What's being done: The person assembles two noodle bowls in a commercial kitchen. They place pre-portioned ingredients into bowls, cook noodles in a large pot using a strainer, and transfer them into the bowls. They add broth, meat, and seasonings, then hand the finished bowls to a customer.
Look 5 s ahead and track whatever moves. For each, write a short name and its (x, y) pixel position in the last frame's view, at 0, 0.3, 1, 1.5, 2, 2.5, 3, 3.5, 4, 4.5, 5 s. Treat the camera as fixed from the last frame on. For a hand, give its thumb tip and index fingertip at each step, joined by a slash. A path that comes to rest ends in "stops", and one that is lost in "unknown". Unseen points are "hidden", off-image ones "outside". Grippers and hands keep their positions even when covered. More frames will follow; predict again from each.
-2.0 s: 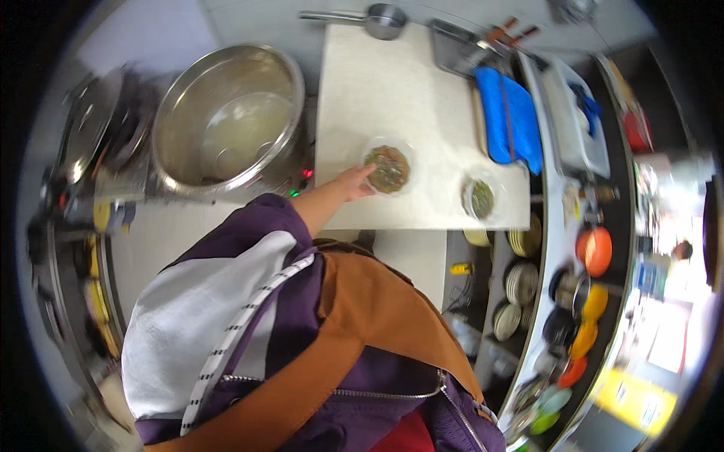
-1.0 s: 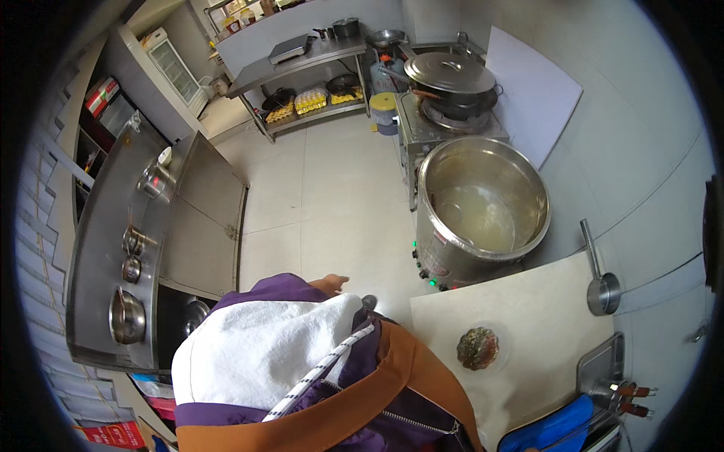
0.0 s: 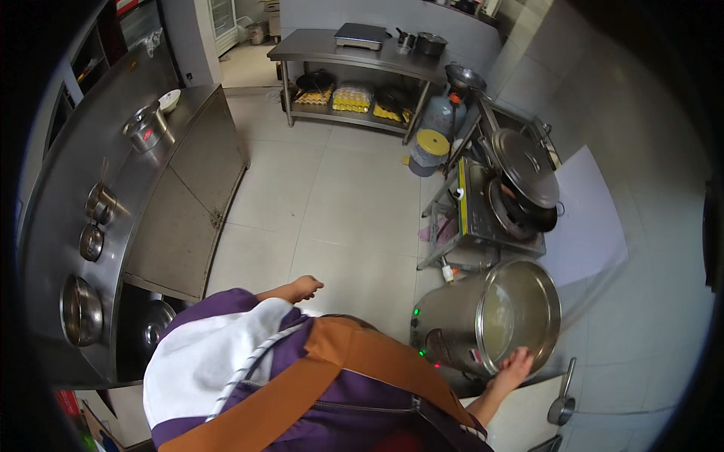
pair of long wooden chopsticks: (523, 311) (501, 206) (322, 60) (313, 46) (247, 41) (231, 38) (218, 39) (226, 30) (240, 11) (263, 2) outside
left hand: (324, 286)/(320, 287) (304, 245)/(305, 246) (231, 258)/(236, 263) (224, 119)/(224, 124) (228, 96)/(227, 103) (209, 94)/(208, 100) (227, 39)/(231, 40) (229, 35)/(233, 35) (245, 15)/(248, 16) (267, 5)/(270, 6) outside
right hand: (524, 349)/(521, 350) (475, 241)/(471, 244) (325, 82)/(322, 87) (307, 57)/(303, 62) (263, 47)/(261, 48) (245, 42)/(244, 45) (236, 39)/(234, 39) (251, 22)/(252, 21) (268, 9)/(269, 9) (293, 0)/(294, 0) outside

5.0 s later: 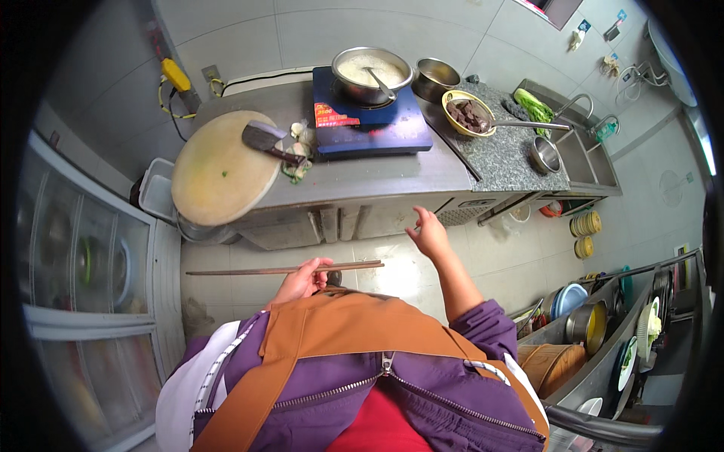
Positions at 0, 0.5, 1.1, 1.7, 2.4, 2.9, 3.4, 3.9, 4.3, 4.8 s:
pair of long wooden chopsticks: (285, 269) (280, 208) (269, 217) stops
small steel ladle: (380, 82) (380, 82) (385, 67) (382, 73) (389, 55) (394, 65) (385, 75) (388, 67) (377, 73) (380, 83)
left hand: (315, 260)/(329, 264) (308, 200)/(322, 206) (292, 203)/(306, 207) stops
right hand: (409, 230)/(417, 209) (399, 129)/(410, 99) (396, 76)/(395, 72) (414, 61)/(407, 65) (404, 72)/(397, 64) (404, 63)/(404, 65) (408, 60)/(401, 65) (415, 63)/(409, 65) (392, 96)/(384, 85) (405, 110)/(406, 88)

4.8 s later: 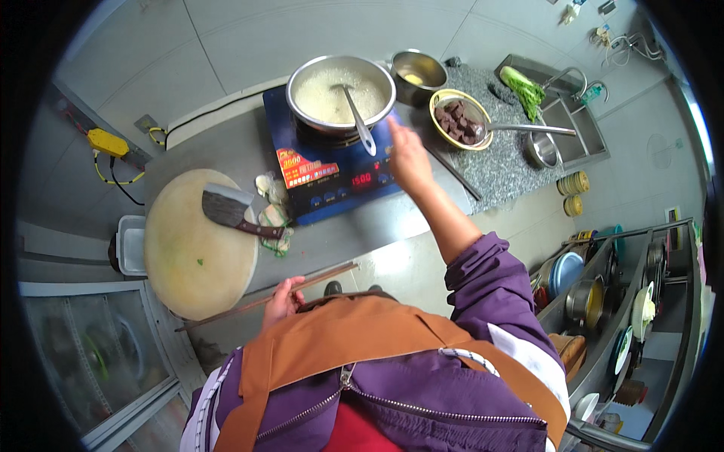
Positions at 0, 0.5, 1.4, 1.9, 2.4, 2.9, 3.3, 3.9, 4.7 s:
pair of long wooden chopsticks: (269, 299) (269, 290) (303, 183) (317, 150) (316, 127) (306, 132) (304, 145) (304, 168) (273, 179)
small steel ladle: (356, 116) (356, 116) (356, 116) (358, 114) (347, 107) (340, 110) (342, 114) (342, 121) (341, 125)
long-handled flat mesh skimmer: (490, 127) (490, 127) (492, 132) (476, 75) (407, 57) (399, 58) (431, 49) (477, 142) (476, 139)
batch of dark red-brown meat chunks: (458, 122) (458, 122) (469, 124) (439, 65) (367, 56) (351, 82) (345, 97) stops
left hand: (287, 280)/(301, 280) (294, 270)/(310, 273) (328, 167)/(342, 162) (342, 142)/(358, 143) (357, 135)/(346, 129) (340, 136)/(334, 129) (336, 146)/(331, 139) (327, 160)/(323, 154) (291, 173)/(295, 169)
right hand: (394, 147)/(391, 119) (448, 196)/(448, 187) (543, 139)/(552, 135) (542, 95)/(559, 101) (475, 80)/(490, 80) (462, 115)/(470, 113) (479, 124)/(483, 119) (505, 183)/(507, 188) (493, 205)/(499, 194)

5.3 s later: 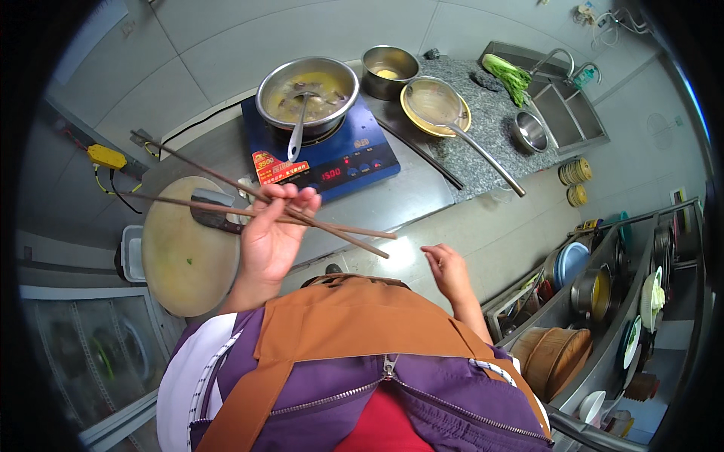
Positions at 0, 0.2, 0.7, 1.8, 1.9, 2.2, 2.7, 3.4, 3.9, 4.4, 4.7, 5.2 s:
pair of long wooden chopsticks: (258, 206) (334, 233) (431, 379) outside outside outside outside outside outside outside outside outside
left hand: (278, 200)/(279, 195) (366, 244)/(367, 239) (434, 376)/(436, 378) (413, 398)/(413, 393) (418, 403)/(417, 398) (461, 448)/(457, 446) outside outside outside/(520, 450) (550, 427)/(548, 425) (565, 438)/(564, 436) (585, 435)/(587, 431)
right hand: (428, 255)/(425, 250) (422, 288)/(428, 268) (443, 412)/(439, 395) outside outside outside outside outside outside outside outside outside

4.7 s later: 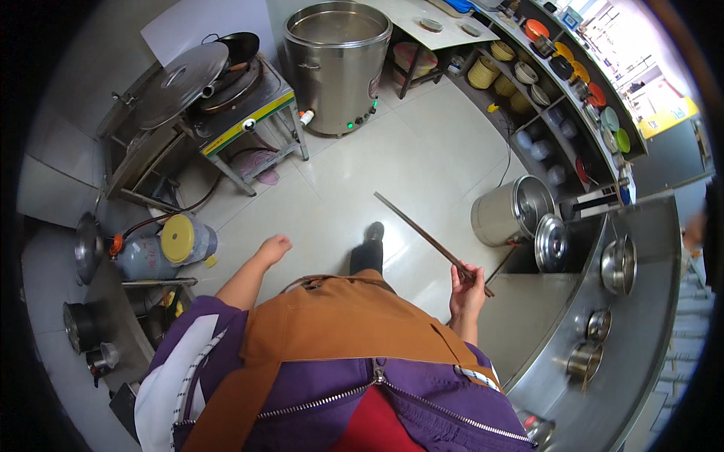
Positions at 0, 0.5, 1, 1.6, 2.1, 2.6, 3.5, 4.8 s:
pair of long wooden chopsticks: (434, 243) (453, 86) (441, 48) (425, 36) (395, 4) (380, 15) outside outside
noodle strainer basket with orange handle: hidden hidden (340, 55) (331, 77) (337, 23) outside (338, 12) (342, 20)
left hand: (288, 247)/(286, 246) (287, 139)/(280, 136) (317, 44)/(311, 45) (341, 83)/(342, 88) (344, 48)/(341, 47) (360, 20)/(354, 20) (344, 38)/(343, 38) (329, 36)/(330, 37)
right hand: (483, 268)/(471, 267) (512, 113)/(503, 111) (490, 58)/(480, 55) (470, 31)/(461, 32) (414, 4)/(409, 5) (398, 15)/(393, 15) outside (448, 0)/(441, 1)

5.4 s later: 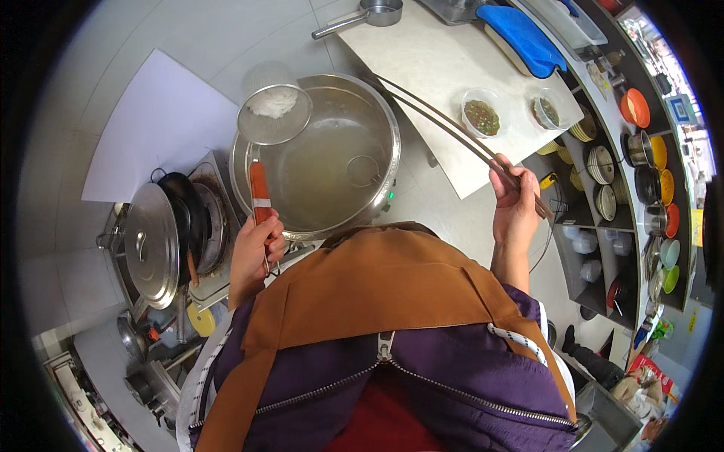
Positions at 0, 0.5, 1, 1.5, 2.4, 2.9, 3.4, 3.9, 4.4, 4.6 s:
pair of long wooden chopsticks: (466, 139) (474, 177) hidden hidden (381, 173) (384, 175) (390, 178) (446, 165) (518, 144) (540, 143)
noodle strainer basket with orange handle: (275, 111) (296, 114) (306, 129) (309, 150) (309, 122) (315, 129) (314, 144) (309, 145) (342, 119) (413, 93)
left hand: (272, 217)/(273, 217) (284, 212)/(284, 215) (289, 205)/(285, 212) (298, 201)/(291, 209) (297, 212)/(293, 212) (299, 219)/(294, 220) (303, 217)/(298, 216) (310, 207)/(307, 210) (352, 186)/(351, 192) (417, 178)/(415, 183)
right hand: (531, 173)/(513, 170) (512, 191)/(493, 190) (377, 168)/(379, 170) (367, 167)/(372, 169) (378, 165)/(382, 167) (382, 167)/(385, 168) (388, 173)/(391, 174) (461, 159)/(455, 165) (570, 154)/(562, 156) (588, 167)/(578, 164)

